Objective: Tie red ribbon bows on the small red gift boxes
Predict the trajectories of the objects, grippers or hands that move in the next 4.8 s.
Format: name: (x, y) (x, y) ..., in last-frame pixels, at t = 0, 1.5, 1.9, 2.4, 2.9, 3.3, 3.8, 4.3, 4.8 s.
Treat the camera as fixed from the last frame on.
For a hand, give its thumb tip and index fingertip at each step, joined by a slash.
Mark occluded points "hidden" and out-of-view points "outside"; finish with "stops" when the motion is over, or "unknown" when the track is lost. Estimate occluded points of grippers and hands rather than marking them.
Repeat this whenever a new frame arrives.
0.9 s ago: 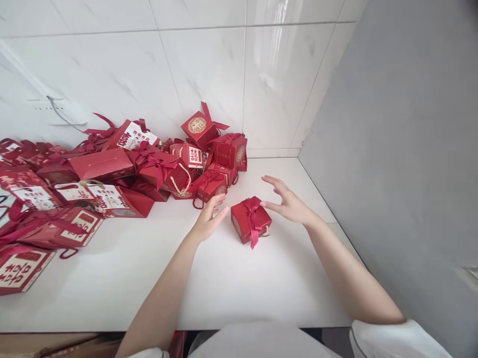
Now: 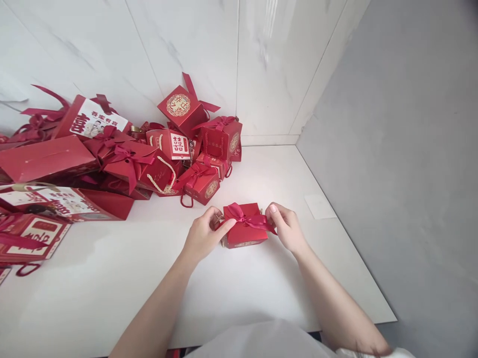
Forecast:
left hand: (232, 220)/(223, 221) (227, 285)/(221, 287) (215, 216)/(218, 220) (234, 229)/(238, 214) (240, 229)/(235, 202) (226, 221)/(234, 218) (244, 236)/(233, 201) (240, 241)/(232, 201) (241, 237)/(229, 199)
right hand: (269, 205)/(271, 222) (261, 209)/(264, 219) (275, 208)/(271, 219) (259, 224)/(251, 215) (247, 239)/(249, 201) (245, 237)/(248, 201) (245, 234)/(248, 200) (245, 243)/(251, 197) (248, 234)/(252, 196)

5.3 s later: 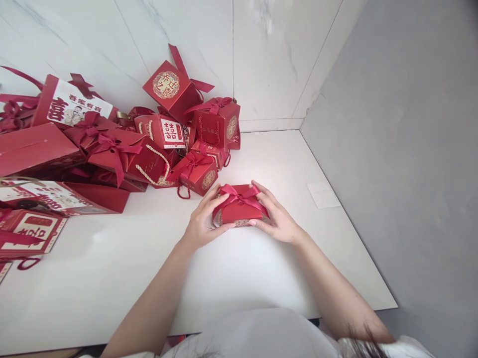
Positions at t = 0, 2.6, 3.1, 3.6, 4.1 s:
small red gift box with ribbon bow and gold cord handles: (240, 206) (235, 192) (237, 194) (248, 190) (240, 189)
left hand: (233, 225)/(226, 194) (222, 203)/(220, 185) (219, 204)/(221, 185) (233, 213)/(221, 187) (227, 211)/(223, 186)
right hand: (250, 222)/(251, 188) (275, 242)/(304, 216) (254, 199)/(248, 183) (265, 195)/(263, 180) (261, 203)/(259, 183)

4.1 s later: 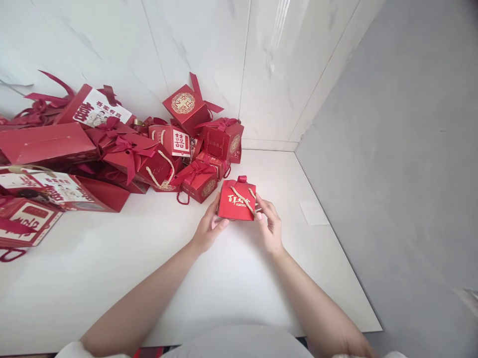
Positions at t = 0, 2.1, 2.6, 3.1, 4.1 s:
small red gift box with ribbon bow and gold cord handles: (238, 200) (239, 209) (239, 209) (239, 209) (237, 212)

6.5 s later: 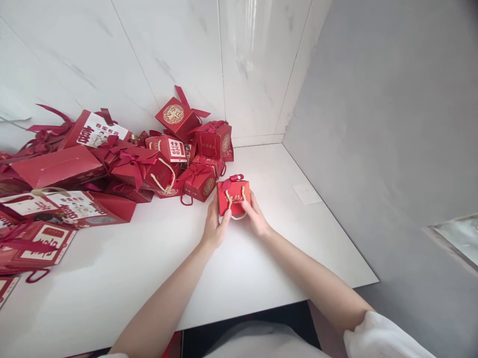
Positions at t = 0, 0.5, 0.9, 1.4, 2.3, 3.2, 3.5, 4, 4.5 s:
left hand: (230, 210)/(223, 190) (225, 206)/(220, 190) (224, 207)/(220, 191) (222, 202)/(218, 189) (223, 206)/(218, 189) stops

